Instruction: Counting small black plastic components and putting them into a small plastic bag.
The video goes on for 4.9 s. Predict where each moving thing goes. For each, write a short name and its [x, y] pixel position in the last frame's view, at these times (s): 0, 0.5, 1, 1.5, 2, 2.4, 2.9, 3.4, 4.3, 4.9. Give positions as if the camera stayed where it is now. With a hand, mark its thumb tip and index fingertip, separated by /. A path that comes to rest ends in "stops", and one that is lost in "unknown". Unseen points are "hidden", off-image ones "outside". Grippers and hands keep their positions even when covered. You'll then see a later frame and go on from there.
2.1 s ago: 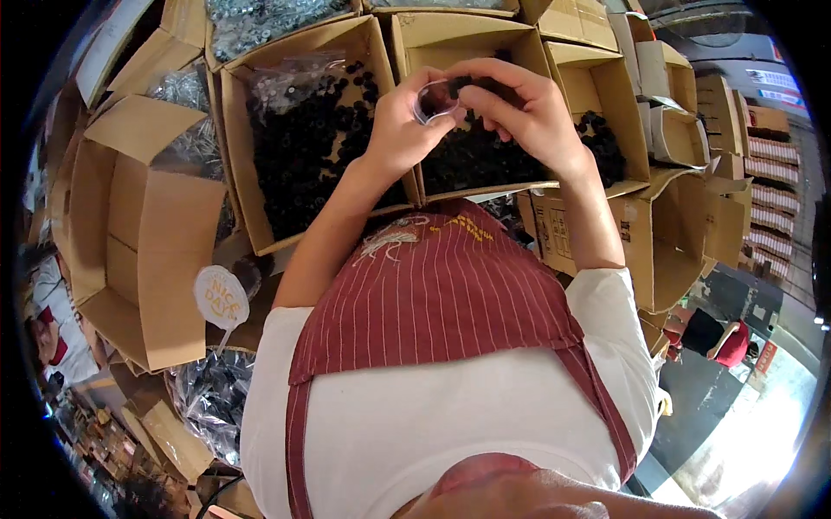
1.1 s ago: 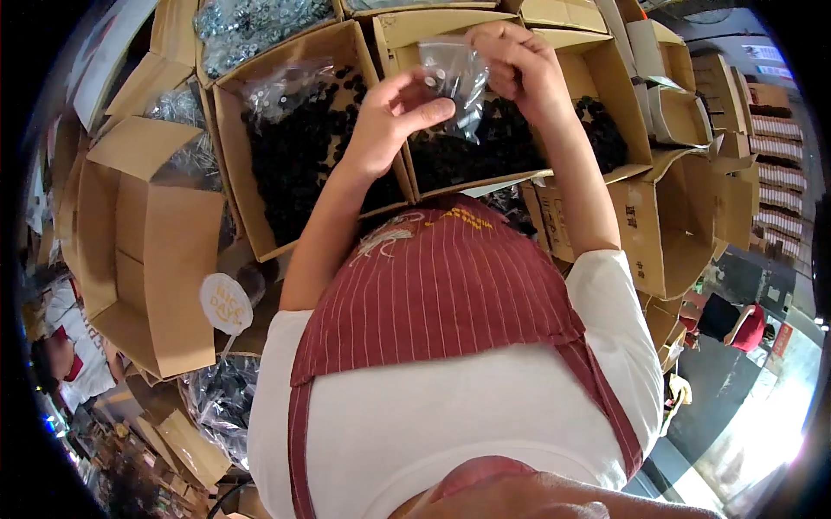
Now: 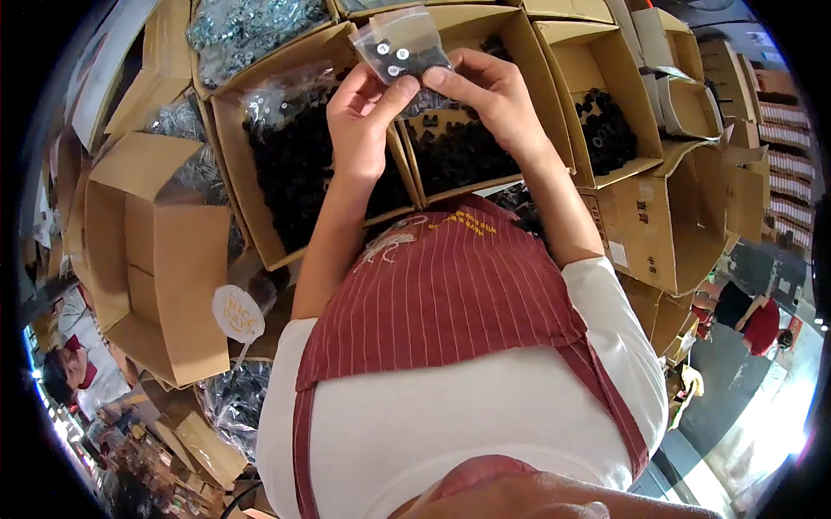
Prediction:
small clear zip bag: [404, 54] [404, 59] [410, 63] [417, 67] [415, 56] [421, 64] [426, 70] [434, 92] [432, 85] [422, 80]
left hand: [408, 83]/[398, 58] [391, 79]/[388, 59] [392, 78]/[388, 61] [378, 76]/[382, 56] [411, 88]/[398, 57] [414, 92]/[406, 65] [427, 91]/[418, 71] [436, 96]/[413, 68] [430, 92]/[424, 58] [412, 83]/[413, 52]
right hand: [432, 79]/[427, 71] [476, 51]/[439, 71] [450, 88]/[437, 86] [455, 87]/[439, 80] [449, 94]/[447, 78] [445, 88]/[439, 79] [452, 90]/[450, 66] [458, 91]/[473, 60] [462, 103]/[465, 69] [477, 91]/[458, 81]

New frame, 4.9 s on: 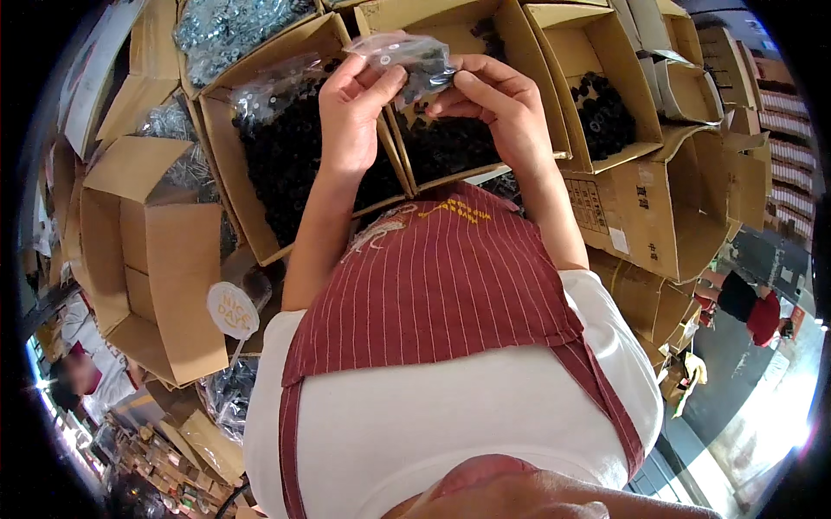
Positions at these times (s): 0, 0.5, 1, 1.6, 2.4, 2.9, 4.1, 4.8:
small clear zip bag: [408, 66] [412, 73] [416, 73] [417, 73] [410, 74] [407, 77] [331, 78] [385, 82]
left hand: [398, 69]/[398, 38] [408, 81]/[398, 35] [397, 70]/[393, 34] [399, 71]/[393, 37] [386, 63]/[392, 38] [409, 77]/[396, 75] [368, 68]/[354, 46] [412, 77]/[399, 57]
right hand: [465, 75]/[445, 66] [451, 95]/[440, 69] [460, 87]/[449, 76] [432, 107]/[430, 73] [443, 100]/[435, 83] [473, 84]/[458, 53] [393, 85]/[381, 52] [458, 23]/[437, 26]

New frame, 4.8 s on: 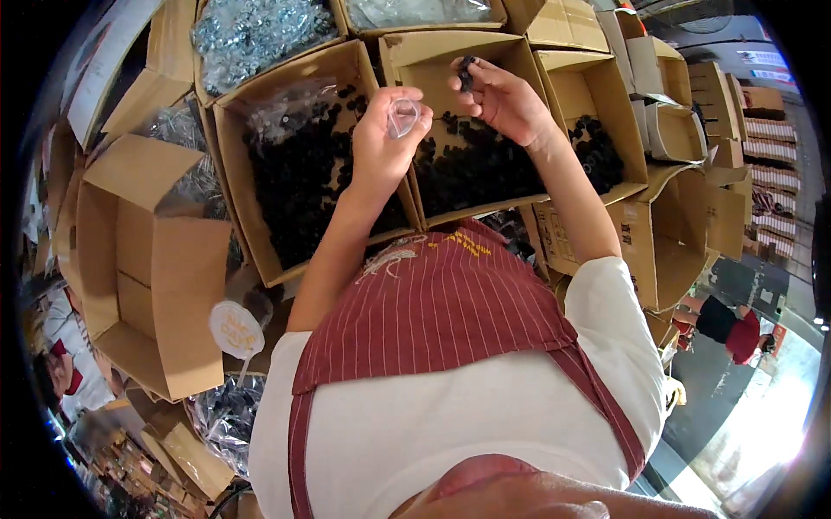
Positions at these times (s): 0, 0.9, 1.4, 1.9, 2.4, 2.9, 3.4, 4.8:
small clear zip bag: [403, 118] [421, 125] [401, 117] [413, 134] [424, 146] [419, 135] [443, 147] [445, 144]
bunch of small black plastic clips: [465, 75] [444, 107] hidden hidden hidden hidden hidden hidden
bunch of round black plastic parts: hidden hidden hidden hidden hidden hidden [524, 124] [457, 127]
left hand: [429, 117]/[418, 96] [453, 134]/[444, 101] [435, 119]/[425, 91] [446, 138]/[437, 99] [457, 159]/[450, 138] [449, 144]/[444, 130] [467, 159]/[463, 141] [470, 154]/[464, 133]
right hand: [476, 68]/[455, 67] [450, 111]/[419, 80] [441, 121]/[453, 105] [452, 129]/[432, 111] [550, 77]/[546, 60] [557, 134]/[557, 121] [534, 111]/[508, 104] [467, 76]/[413, 92]

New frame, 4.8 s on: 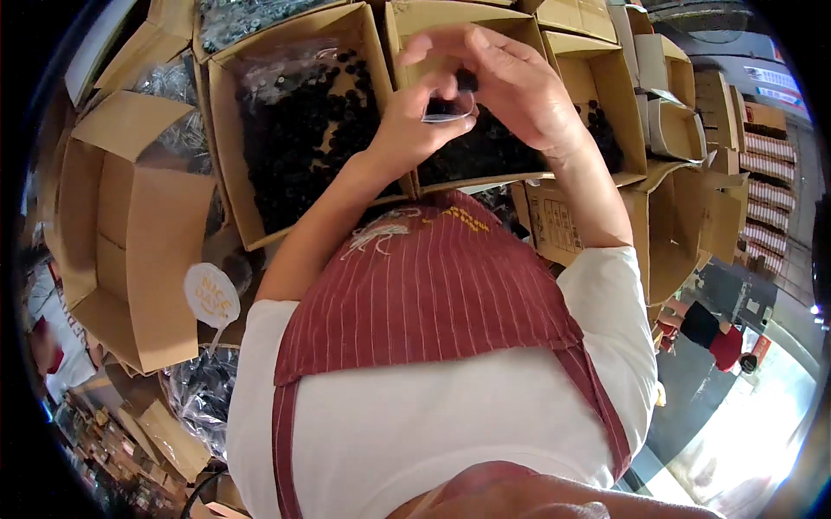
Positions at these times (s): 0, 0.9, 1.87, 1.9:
small clear zip bag: [448, 108] [429, 101] [443, 112] [441, 112]
bunch of round black plastic parts: hidden [575, 126] [487, 101] [482, 103]
left hand: [473, 120]/[468, 98] [457, 109]/[450, 95] [472, 127]/[469, 97] [471, 129]/[469, 100]
right hand: [481, 31]/[423, 45] [571, 107]/[571, 106] [475, 115]/[468, 66] [472, 115]/[464, 65]

